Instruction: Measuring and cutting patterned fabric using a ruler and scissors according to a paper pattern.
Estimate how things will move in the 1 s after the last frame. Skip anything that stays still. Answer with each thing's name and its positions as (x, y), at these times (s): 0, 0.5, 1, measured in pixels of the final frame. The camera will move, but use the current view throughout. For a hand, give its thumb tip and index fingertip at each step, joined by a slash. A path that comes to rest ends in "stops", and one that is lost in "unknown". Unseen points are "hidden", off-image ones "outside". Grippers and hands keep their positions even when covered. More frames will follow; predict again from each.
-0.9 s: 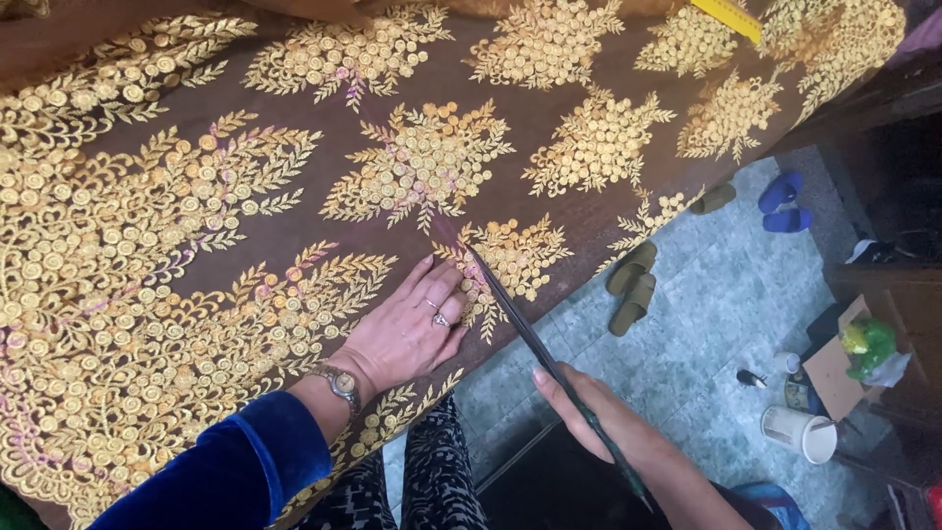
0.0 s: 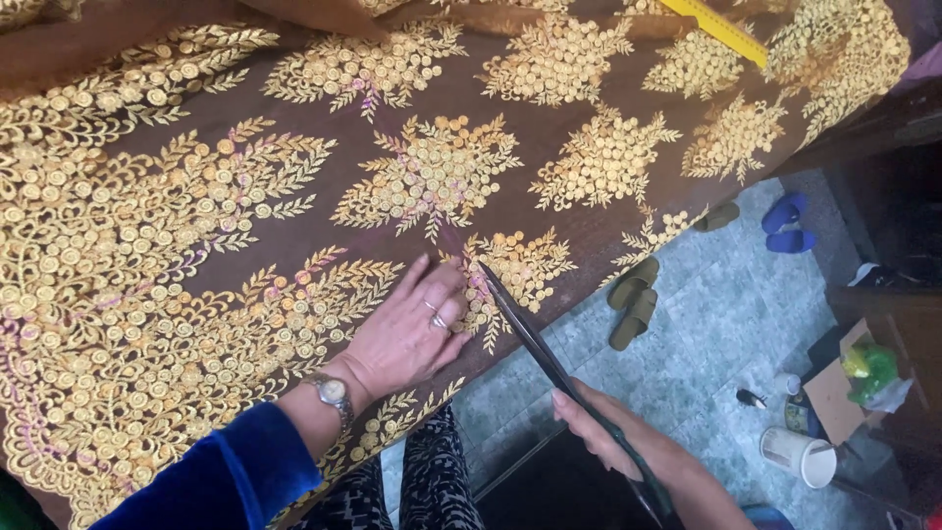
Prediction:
long black scissors: (565, 383) (542, 353) (540, 351)
left hand: (473, 330)/(463, 299) (448, 269)/(427, 199) (449, 270)/(428, 199)
right hand: (553, 393)/(557, 424) (529, 361)/(542, 393) (526, 359)/(542, 390)

